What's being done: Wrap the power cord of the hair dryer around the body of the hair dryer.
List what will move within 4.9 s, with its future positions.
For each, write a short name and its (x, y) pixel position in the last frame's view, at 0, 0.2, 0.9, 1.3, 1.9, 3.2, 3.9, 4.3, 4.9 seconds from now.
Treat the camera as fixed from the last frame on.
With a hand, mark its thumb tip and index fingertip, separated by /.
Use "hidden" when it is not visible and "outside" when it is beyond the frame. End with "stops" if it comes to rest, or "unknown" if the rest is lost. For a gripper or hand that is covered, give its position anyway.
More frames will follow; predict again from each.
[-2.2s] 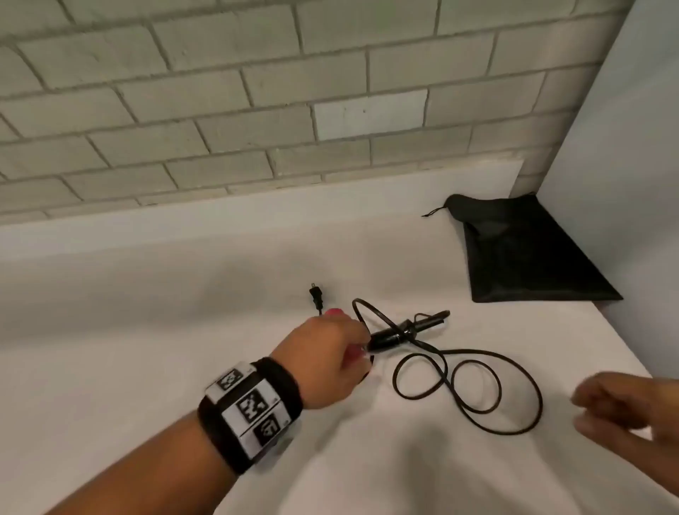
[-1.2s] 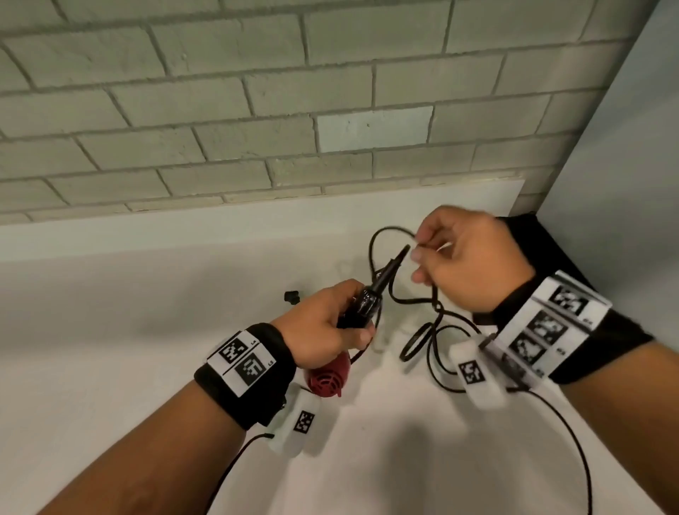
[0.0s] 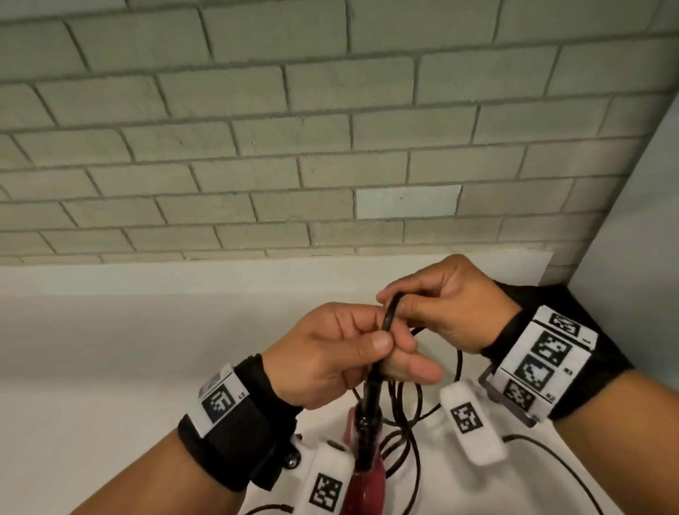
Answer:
red hair dryer with black cord: (367, 457) (384, 461) (327, 400) (366, 447) (375, 451) (366, 412) (389, 409) (383, 387) (329, 369)
left hand: (391, 335)/(415, 341) (372, 284)/(409, 285) (380, 306)/(387, 342) (378, 309)/(369, 350) (324, 265)/(367, 262) (353, 269)/(393, 282) (328, 235)/(376, 233) (303, 218)/(340, 216) (381, 265)/(377, 300)
right hand: (389, 304)/(381, 297) (377, 297)/(365, 311) (377, 327)/(386, 336) (385, 305)/(394, 307) (364, 370)/(361, 371) (392, 259)/(380, 269) (389, 296)/(383, 314) (365, 303)/(375, 337) (377, 290)/(394, 303)

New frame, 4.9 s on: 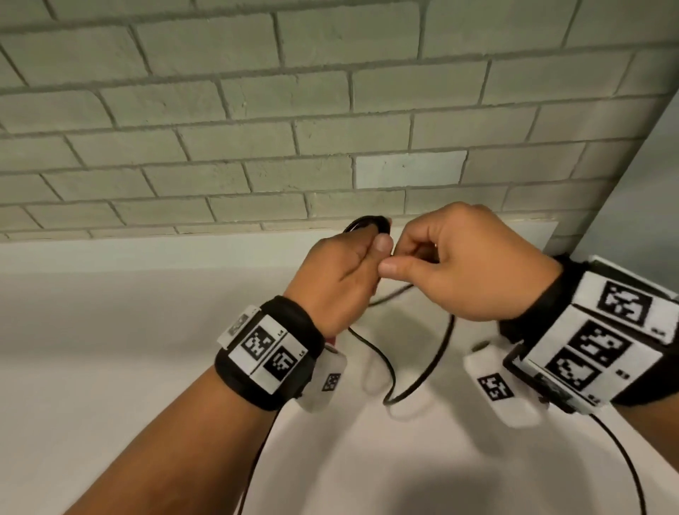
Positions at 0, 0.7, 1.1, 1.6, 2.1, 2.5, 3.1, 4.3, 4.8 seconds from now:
red hair dryer with black cord: (331, 342) (333, 348) (364, 388) (386, 391) (380, 373) (387, 359) (332, 346) (373, 380) (365, 389)
left hand: (385, 232)/(381, 271) (395, 269)/(371, 301) (372, 234)/(388, 282) (384, 214)/(425, 223) (351, 189)/(394, 180) (341, 188)/(354, 179) (404, 244)/(394, 242) (401, 241)/(409, 284) (349, 208)/(390, 233)
right hand: (381, 259)/(399, 273) (387, 260)/(394, 270) (371, 216)/(378, 258) (398, 166)/(398, 216) (390, 236)/(375, 259) (369, 264)/(367, 292) (392, 278)/(397, 298) (376, 201)/(403, 265) (392, 253)/(389, 250)

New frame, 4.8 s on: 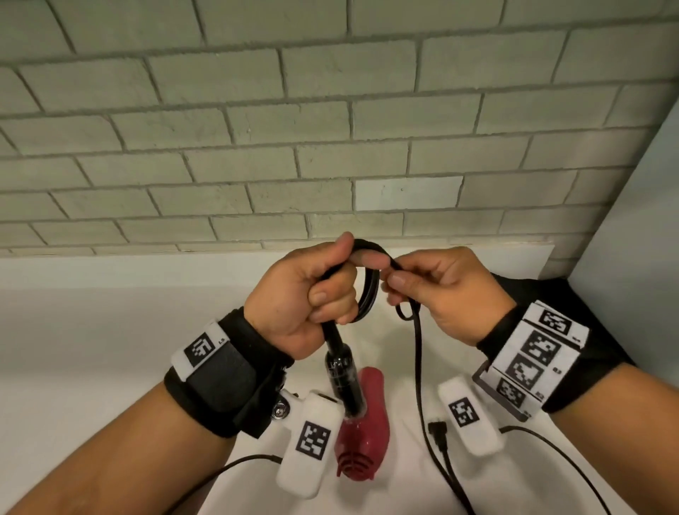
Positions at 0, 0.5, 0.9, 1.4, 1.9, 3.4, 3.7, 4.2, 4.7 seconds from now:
red hair dryer with black cord: (361, 416) (365, 394) (357, 386) (324, 341) (363, 376) (363, 363) (344, 346) (349, 397) (337, 381)
left hand: (347, 236)/(385, 261) (316, 206)/(359, 223) (306, 204)/(350, 218) (252, 161)/(295, 173) (316, 187)/(366, 200) (366, 207)/(365, 168) (383, 232)/(396, 222) (405, 295)/(419, 325) (379, 283)/(406, 313)
right hand: (389, 278)/(385, 276) (384, 309)/(378, 313) (402, 297)/(401, 273) (383, 348)/(394, 350) (364, 222)/(354, 227) (367, 259)/(370, 290) (382, 251)/(387, 295) (391, 271)/(415, 307) (407, 295)/(421, 316)

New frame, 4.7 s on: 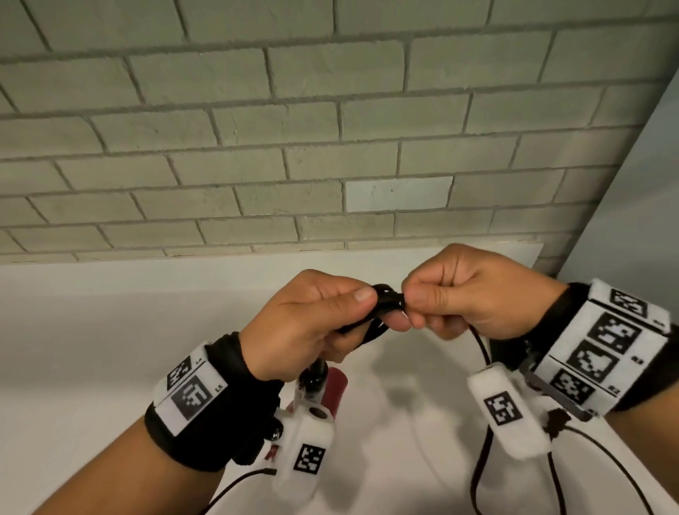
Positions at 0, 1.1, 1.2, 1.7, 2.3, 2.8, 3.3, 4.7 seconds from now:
red hair dryer with black cord: (329, 391) (364, 412) (359, 409) (364, 399) (333, 399) (302, 398) (329, 446) (330, 356)
left hand: (371, 289)/(398, 318) (290, 191)/(358, 188) (280, 186)/(346, 180) (285, 190)/(343, 182) (388, 259)/(379, 298) (351, 291)/(361, 332) (320, 249)/(366, 285) (307, 197)/(336, 198)
right hand: (399, 301)/(413, 322) (368, 241)/(380, 299) (369, 244)/(360, 284) (348, 258)/(356, 318) (377, 297)/(398, 322) (370, 288)/(379, 289) (352, 216)/(346, 284) (348, 293)/(368, 338)

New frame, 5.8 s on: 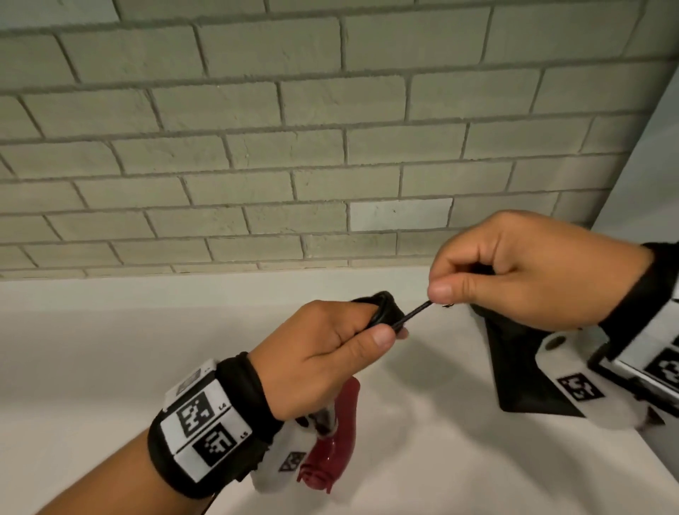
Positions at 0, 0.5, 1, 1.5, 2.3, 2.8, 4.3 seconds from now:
red hair dryer with black cord: (334, 433) (388, 457) (392, 418) (372, 420) (363, 402) (358, 400) (355, 381)
left hand: (387, 320)/(391, 340) (358, 238)/(389, 281) (337, 213)/(360, 248) (344, 214)/(370, 245) (345, 215)/(348, 250) (353, 220)/(370, 255) (330, 191)/(343, 230)
right hand: (422, 293)/(438, 301) (385, 182)/(387, 278) (364, 203)/(361, 259) (371, 239)/(379, 273) (408, 237)/(395, 246) (389, 213)/(347, 254) (335, 263)/(391, 260)

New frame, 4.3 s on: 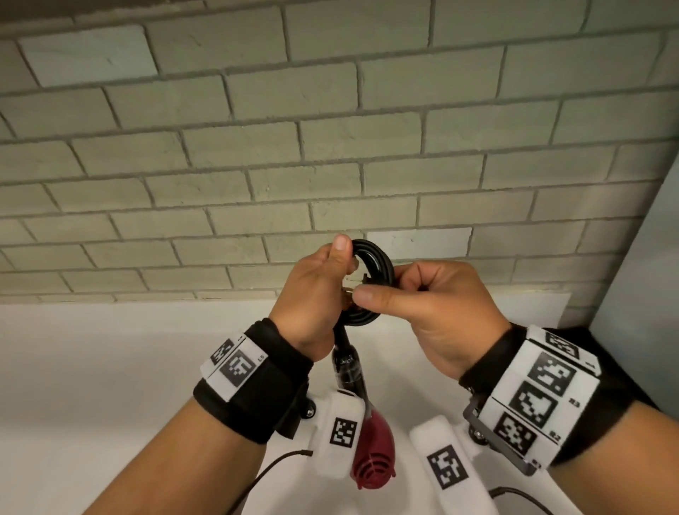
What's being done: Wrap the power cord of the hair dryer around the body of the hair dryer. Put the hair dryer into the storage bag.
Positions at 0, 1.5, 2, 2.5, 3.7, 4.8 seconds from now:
red hair dryer with black cord: (369, 430) (401, 429) (415, 411) (417, 427) (460, 464) (465, 447)
black drawstring storage bag: (613, 370) (613, 370) (613, 370) (613, 370) (613, 370) (461, 348)
left hand: (345, 231)/(359, 268) (342, 239)/(349, 271) (352, 244)/(362, 272) (388, 314)/(355, 286) (362, 431)/(354, 429) (434, 371)/(444, 341)
right hand: (348, 305)/(407, 301) (365, 339)/(386, 356) (367, 355)/(388, 378) (390, 376)/(389, 383) (464, 474)/(459, 465) (465, 351)/(459, 357)

